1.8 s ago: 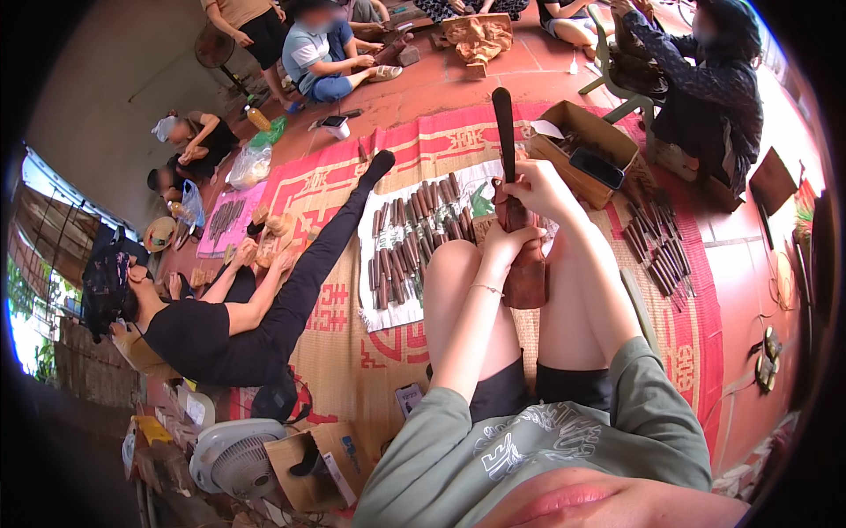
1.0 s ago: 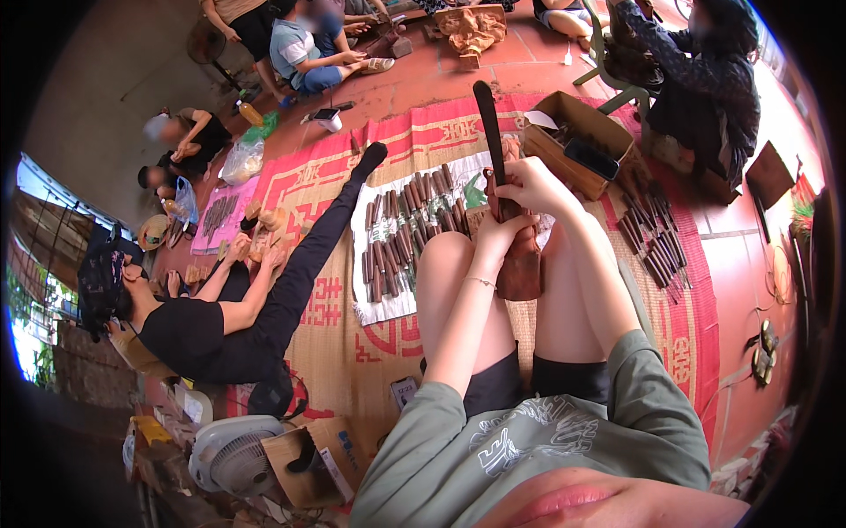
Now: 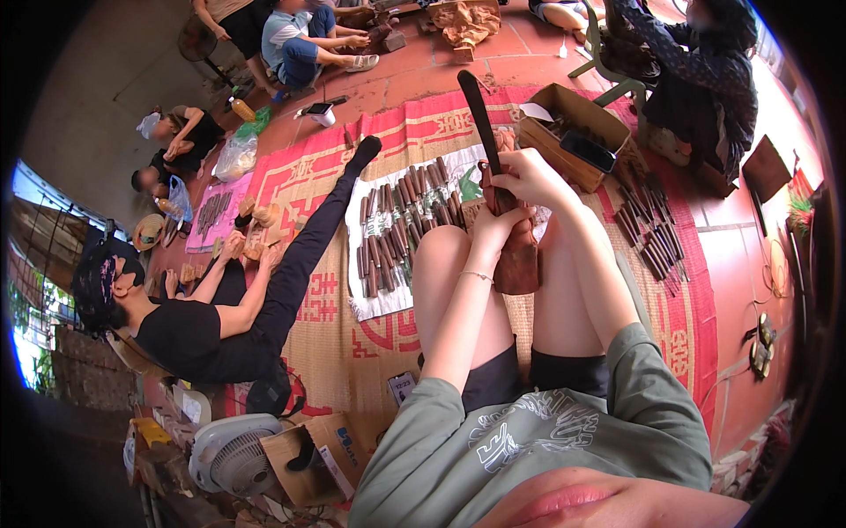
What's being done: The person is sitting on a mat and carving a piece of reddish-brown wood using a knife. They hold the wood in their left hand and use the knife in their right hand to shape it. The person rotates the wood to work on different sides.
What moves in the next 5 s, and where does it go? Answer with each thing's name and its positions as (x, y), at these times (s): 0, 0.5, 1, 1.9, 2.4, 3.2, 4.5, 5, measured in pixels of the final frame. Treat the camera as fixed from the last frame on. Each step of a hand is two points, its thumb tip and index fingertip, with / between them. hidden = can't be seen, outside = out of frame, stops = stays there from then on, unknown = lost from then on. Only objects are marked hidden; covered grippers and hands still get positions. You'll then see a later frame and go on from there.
reddish-brown wooden figurine: (510, 228) (509, 228) (508, 229) (508, 229) (511, 225) (513, 218) (467, 205) (440, 210)
long dark flat carving knife: (484, 127) (498, 121) (487, 130) (497, 112) (478, 134) (505, 116) (551, 117) (546, 123)
left hand: (528, 209)/(520, 199) (528, 211)/(519, 198) (527, 212)/(518, 201) (528, 212)/(517, 200) (531, 212)/(520, 198) (534, 209)/(520, 202) (433, 185)/(453, 174) (378, 201)/(429, 177)
right hand: (498, 177)/(496, 167) (497, 173)/(497, 161) (499, 188)/(497, 178) (499, 165)/(498, 153) (499, 185)/(498, 175) (508, 171)/(504, 163) (521, 156)/(522, 148) (532, 134)/(527, 152)

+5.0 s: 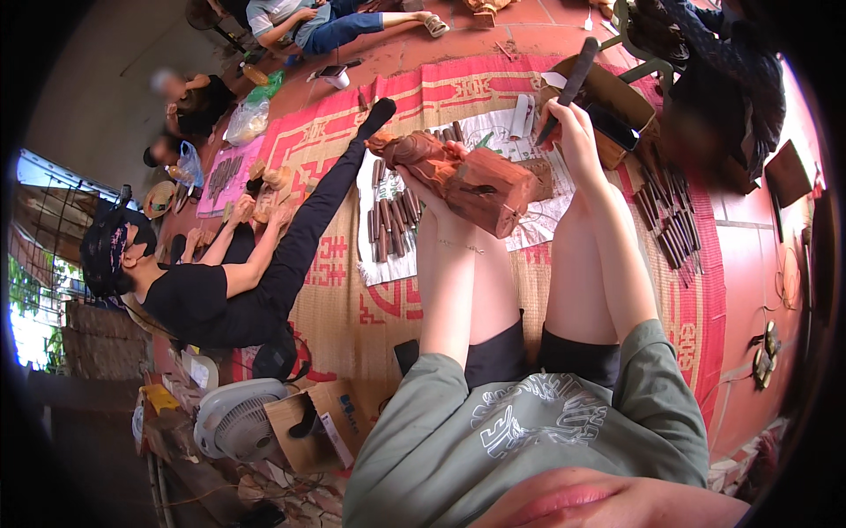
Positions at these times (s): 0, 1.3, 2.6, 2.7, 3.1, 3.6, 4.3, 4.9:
reddish-brown wooden figurine: (452, 176) (469, 165) (524, 199) (514, 192) (500, 182) (494, 181) (458, 177) (458, 178)
long dark flat carving knife: (568, 91) (505, 119) (446, 152) (465, 122) (614, 280) (610, 290) (643, 260) (659, 234)
left hand: (387, 165)/(441, 140) (426, 143)/(465, 141) (528, 173)/(526, 185) (523, 167)/(514, 180) (505, 155)/(499, 166) (494, 153)/(491, 155) (446, 149)/(458, 151) (439, 150)/(453, 149)
right hand: (553, 102)/(546, 121) (524, 143)/(530, 161) (481, 156)/(482, 155) (524, 144)/(518, 132) (656, 279)/(644, 268) (649, 300)/(646, 295) (640, 261)/(631, 273) (667, 209)/(649, 220)

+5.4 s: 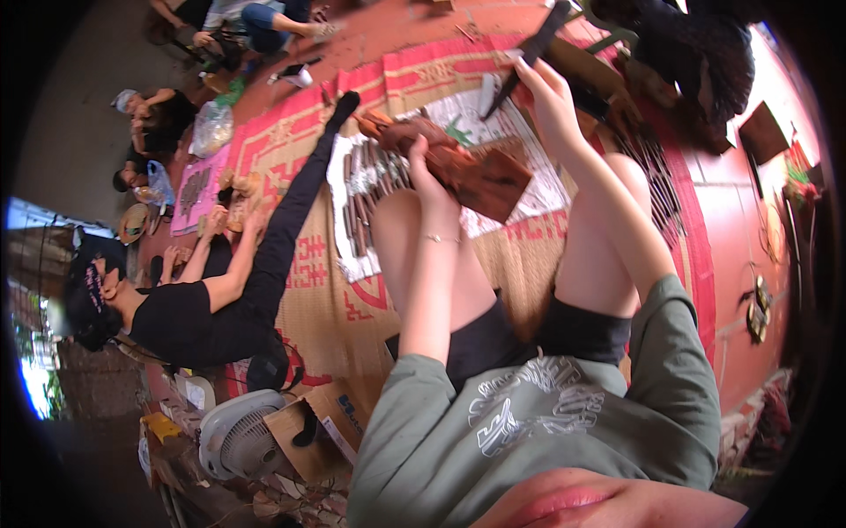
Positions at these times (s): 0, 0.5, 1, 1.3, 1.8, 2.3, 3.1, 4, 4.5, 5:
reddish-brown wooden figurine: (446, 161) (458, 150) (440, 153) (419, 150) (445, 137) (462, 137) (483, 146) (505, 150) (511, 153) (511, 153)
long dark flat carving knife: (527, 57) (579, 72) (562, 95) (544, 120) (560, 110) (580, 86) (578, 59) (539, 52) (526, 48) (533, 47)
left hand: (417, 137)/(435, 132) (438, 133)/(451, 129) (396, 152)/(430, 130) (384, 151)/(410, 130) (402, 136)/(443, 116) (441, 125)/(473, 116) (487, 148)/(502, 149) (508, 160)/(528, 165) (516, 168)/(534, 174) (511, 169)/(535, 176)
right hand: (518, 63)/(504, 69) (554, 66)/(560, 66) (527, 90)/(512, 93) (507, 114)/(491, 118) (535, 103)/(518, 105) (557, 81)/(532, 85) (548, 68)/(528, 75) (515, 80)/(511, 88) stops

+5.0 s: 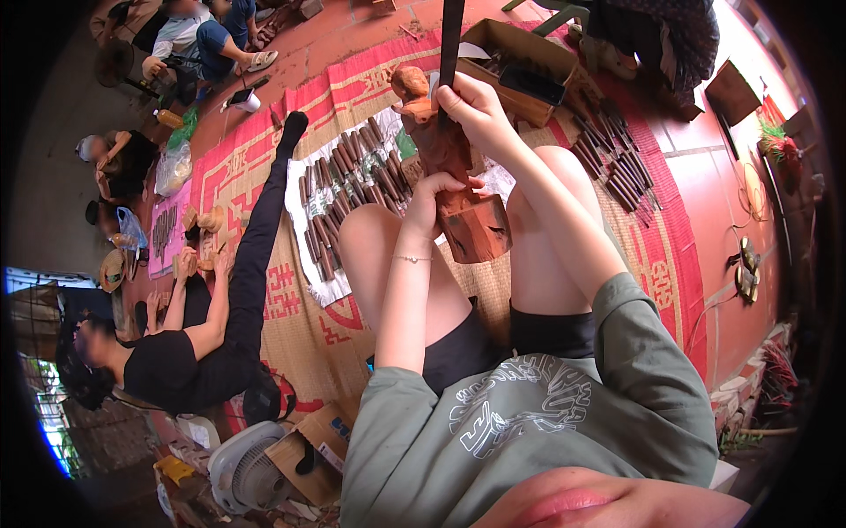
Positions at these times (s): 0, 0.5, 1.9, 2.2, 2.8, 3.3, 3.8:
long dark flat carving knife: (449, 46) (455, 44) (476, 38) (487, 34) (483, 43) (475, 40) (462, 44)
left hand: (450, 181)/(478, 182) (450, 179)/(478, 180) (456, 180)/(475, 183) (449, 178)/(471, 182) (447, 178)/(465, 181) stops
right hand: (439, 89)/(436, 101) (437, 86)/(436, 94) (451, 74)/(444, 94) (452, 73)/(444, 86) (444, 81)/(438, 91) (443, 80)/(437, 92) (434, 89)/(431, 98)

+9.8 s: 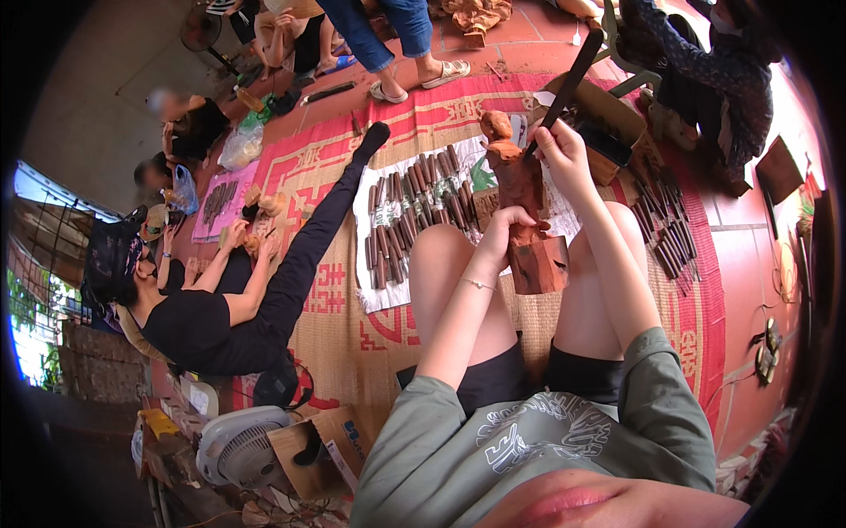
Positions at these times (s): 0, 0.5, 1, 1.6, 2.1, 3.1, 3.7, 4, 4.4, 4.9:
long dark flat carving knife: (566, 90) (564, 98) (557, 91) (564, 105) (551, 109) (561, 105) (570, 105) (584, 115) (584, 112) (555, 114)
left hand: (522, 218)/(538, 220) (519, 210)/(535, 212) (525, 206)/(533, 212) (519, 211)/(527, 216) (517, 214)/(533, 216) (523, 223)/(543, 227) (535, 233)/(549, 225) (551, 226)/(552, 208) (537, 207)/(537, 194) (526, 213)/(520, 186)
right hand: (536, 129)/(532, 137) (538, 132)/(534, 143) (535, 134)/(531, 143) (536, 130)/(530, 133) (526, 135)/(524, 142) (548, 120)/(538, 132) (551, 122)/(540, 134) (562, 126)/(549, 136) (551, 126)/(544, 132) (521, 145)/(517, 147)

